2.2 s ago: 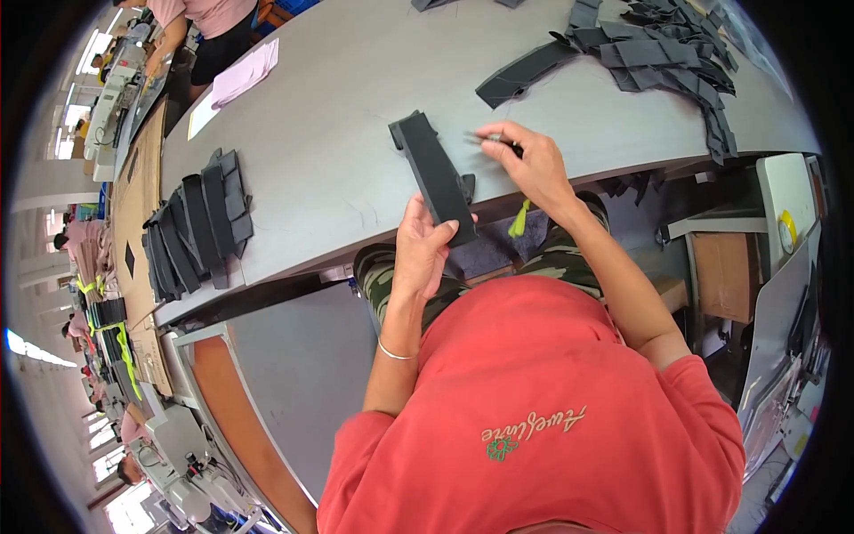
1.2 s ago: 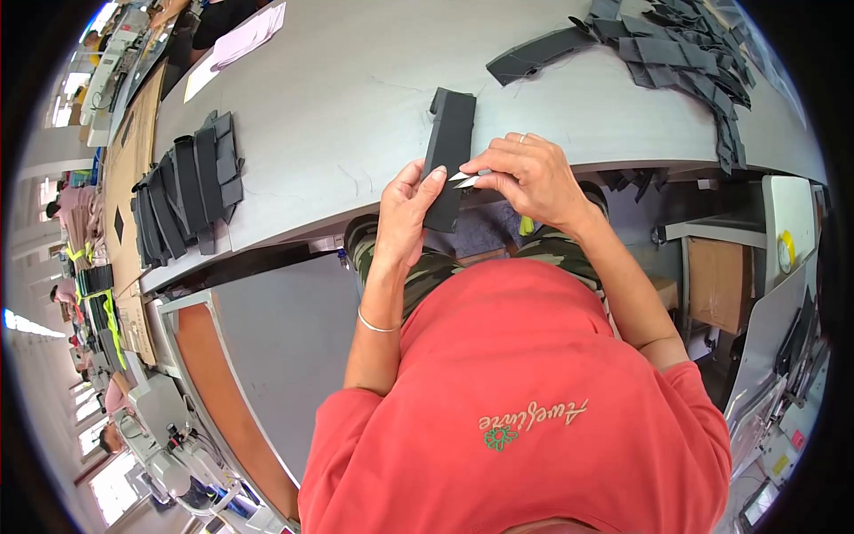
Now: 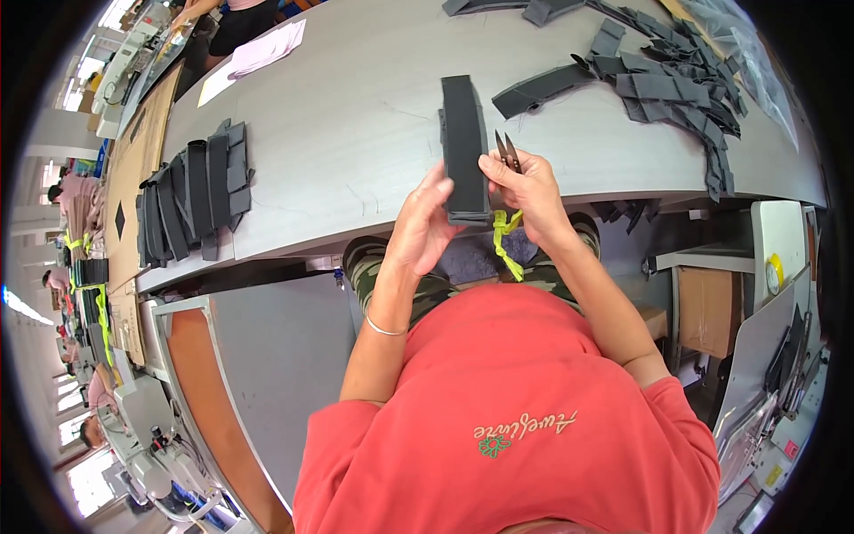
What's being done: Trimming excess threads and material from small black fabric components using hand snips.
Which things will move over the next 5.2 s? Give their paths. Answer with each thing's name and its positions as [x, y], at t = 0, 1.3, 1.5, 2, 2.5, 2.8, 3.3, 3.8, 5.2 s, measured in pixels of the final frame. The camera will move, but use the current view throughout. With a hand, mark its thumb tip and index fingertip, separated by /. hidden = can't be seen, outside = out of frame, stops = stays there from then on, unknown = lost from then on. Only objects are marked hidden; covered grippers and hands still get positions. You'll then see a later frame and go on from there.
black fabric strap piece: [464, 148] [434, 151] [435, 147] [427, 155] [459, 176] [422, 176] [431, 186] [432, 197] [427, 185]
thread snips with neon yellow ribbon: [508, 155] [470, 200] [452, 208] [490, 201] [547, 139] [485, 113] [476, 183] [467, 199] [468, 181]
left hand: [446, 178]/[467, 158] [452, 203]/[437, 165] [453, 202]/[435, 159] [459, 200]/[436, 170] [460, 224]/[436, 204] [424, 220]/[421, 194] [426, 201]/[419, 177] [426, 214]/[422, 188] [436, 212]/[436, 200]
right hand: [482, 157]/[485, 172] [475, 207]/[467, 188] [463, 208]/[456, 193] [485, 195]/[446, 179] [502, 144]/[502, 137] [455, 129]/[465, 140] [472, 192]/[464, 178] [466, 198]/[464, 192] [450, 193]/[447, 195]

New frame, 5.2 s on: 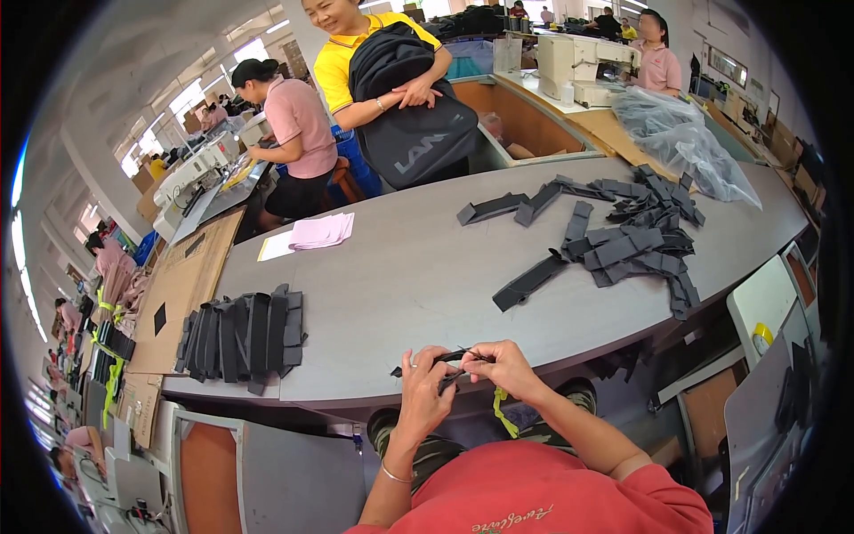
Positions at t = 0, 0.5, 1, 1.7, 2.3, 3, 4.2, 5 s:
black fabric strap piece: [446, 363] [445, 342] [447, 351] [449, 356] [453, 344] [457, 340] stops
thread snips with neon yellow ribbon: [475, 359] [474, 359] [474, 362] [473, 371] [465, 369] [474, 362] [471, 384] [474, 387]
left hand: [452, 384]/[452, 374] [455, 382]/[455, 371] [468, 378]/[459, 373] [470, 382]/[468, 377] [471, 377]/[470, 365] [472, 374]/[472, 365] [458, 376]/[448, 376] [453, 374]/[441, 374]
right hand: [462, 368]/[460, 370] [469, 361]/[469, 356] [468, 365]/[473, 362] [478, 370]/[477, 368] [475, 360]/[472, 357] [481, 359]/[471, 353] [466, 386]/[458, 377] [471, 391]/[462, 380]

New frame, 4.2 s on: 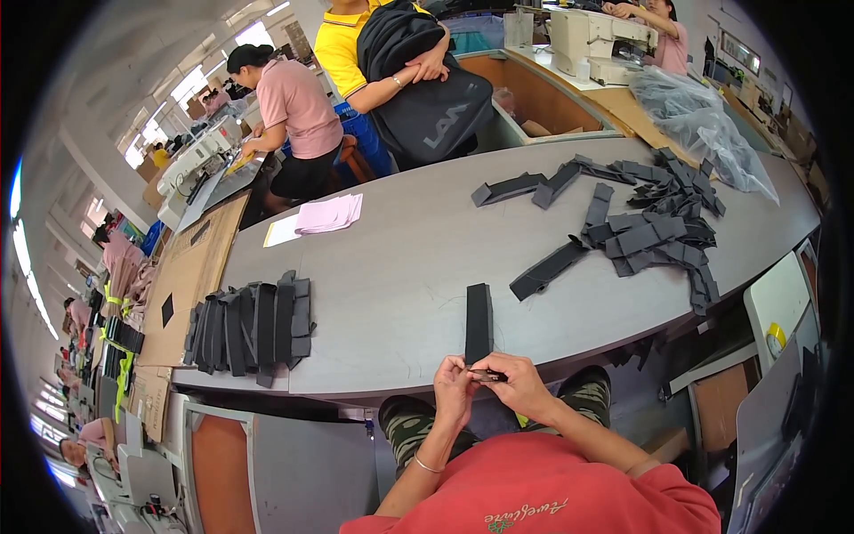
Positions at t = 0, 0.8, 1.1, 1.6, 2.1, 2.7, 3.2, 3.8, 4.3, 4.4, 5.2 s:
black fabric strap piece: [479, 328] [473, 328] [476, 326] [484, 327] [493, 349] [513, 337] [492, 328] [494, 332] [483, 330] [485, 327] [467, 322]
thread snips with neon yellow ribbon: [486, 376] [489, 380] [487, 376] [490, 365] [520, 337] [539, 304] [532, 311] [495, 337] [497, 339] [497, 339] [598, 291]
left hand: [471, 366]/[461, 366] [466, 364]/[454, 365] [467, 367]/[455, 366] [477, 368]/[466, 365] [491, 372]/[479, 369] [498, 360]/[481, 362] [484, 343]/[469, 349] [488, 349]/[483, 348] [482, 349]/[481, 352] [483, 351]/[479, 349] [489, 344]/[472, 316]
right hand: [480, 379]/[472, 370] [485, 384]/[476, 372] [484, 380]/[479, 369] [487, 374]/[482, 351] [509, 337]/[509, 329] [522, 304]/[524, 306] [511, 320]/[513, 298] [508, 342]/[508, 331] [509, 344]/[509, 339] [507, 340]/[508, 336] [594, 291]/[589, 278]

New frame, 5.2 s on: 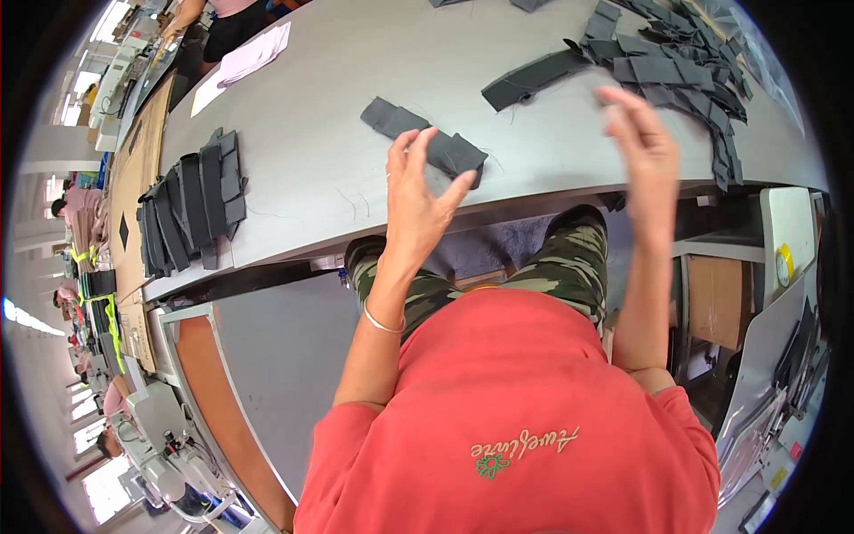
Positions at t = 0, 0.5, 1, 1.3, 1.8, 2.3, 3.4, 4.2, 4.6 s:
black fabric strap piece: [427, 140] [430, 140] [427, 138] [435, 144] [437, 144] [438, 145] [443, 146] [444, 137] [445, 137]
thread snips with neon yellow ribbon: [614, 113] [508, 166] [498, 169] [499, 177] [501, 175] [487, 188] [500, 176] [490, 162] [483, 169]
left hand: [459, 168]/[433, 132] [466, 170]/[462, 146] [470, 166]/[463, 160] [430, 148]/[430, 152] [468, 195]/[468, 179] [463, 188]/[463, 183] [459, 196]/[459, 185] [456, 197]/[455, 181] [446, 197]/[444, 186]
right hand: [608, 113]/[600, 94] [510, 168]/[504, 160] [506, 169]/[504, 166] [507, 175]/[505, 170] [511, 174]/[505, 168] [500, 186]/[495, 182] [492, 183]/[493, 171] [471, 165]/[477, 170] [462, 176]/[471, 176]

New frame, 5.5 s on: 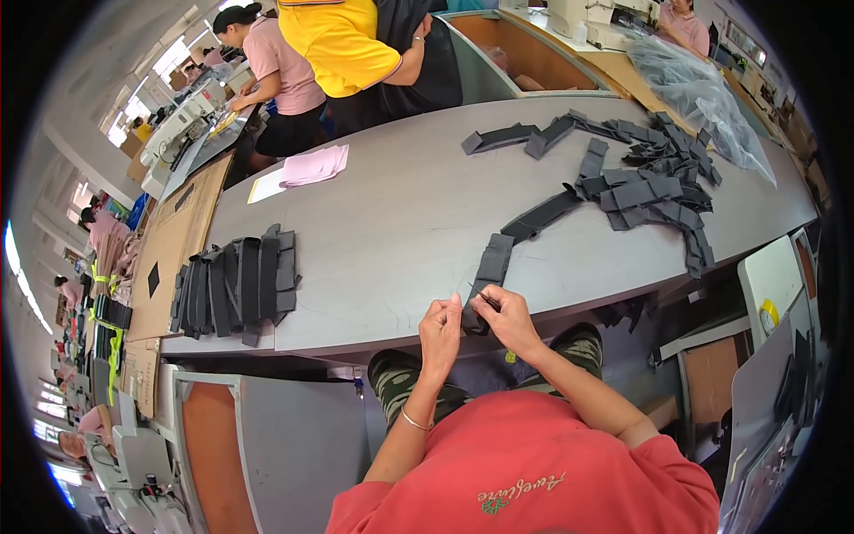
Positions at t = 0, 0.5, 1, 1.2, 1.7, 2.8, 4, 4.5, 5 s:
black fabric strap piece: [488, 276] [489, 271] [490, 283] [490, 284] [470, 273] [478, 263] [464, 261] stops
thread snips with neon yellow ribbon: [488, 302] [497, 284] [507, 284] [517, 272] [609, 209] [535, 255] [506, 289] [505, 290] [509, 305]
left hand: [458, 298]/[461, 320] [478, 310]/[463, 300] [489, 326]/[487, 320] [489, 325]/[486, 318] [467, 311]/[465, 302] [478, 316]/[473, 303] [464, 312]/[458, 296] stops
right hand: [472, 300]/[478, 310] [481, 287]/[483, 299] [488, 292]/[492, 305] [496, 283]/[499, 295] [605, 211]/[606, 190] [523, 256]/[522, 245] [503, 296]/[502, 282] [503, 293]/[502, 285] [496, 308]/[495, 292]

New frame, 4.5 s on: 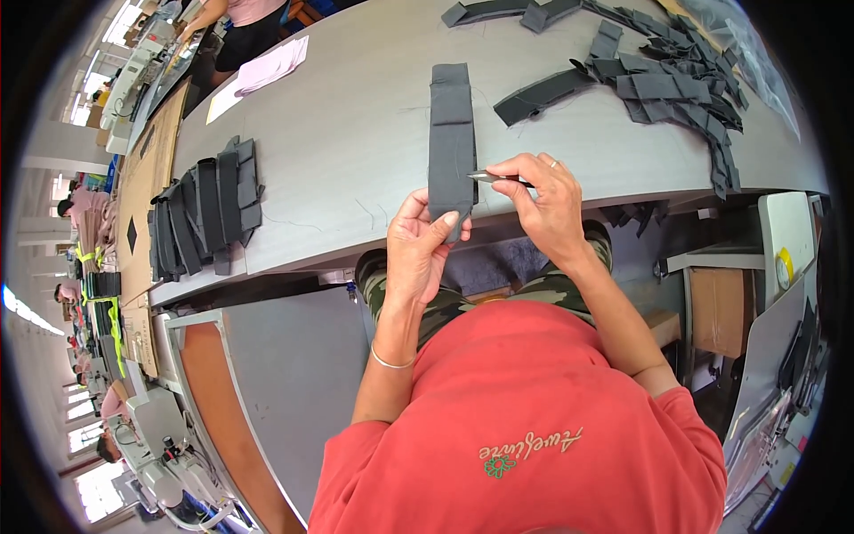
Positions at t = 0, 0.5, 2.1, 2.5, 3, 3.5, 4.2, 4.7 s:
black fabric strap piece: [452, 147] [450, 145] [453, 158] [457, 160] [471, 164] [477, 165] [486, 168] [470, 154]
thread snips with neon yellow ribbon: [500, 179] [506, 198] [499, 201] [495, 203] [490, 197] [494, 196] [508, 194] [497, 206]
right hand: [498, 183]/[496, 173] [490, 200]/[488, 182] [499, 204]/[496, 200] [494, 204]/[493, 198] [488, 207]/[485, 193] [490, 204]/[488, 190] [494, 202]/[488, 192] [483, 213]/[481, 181]

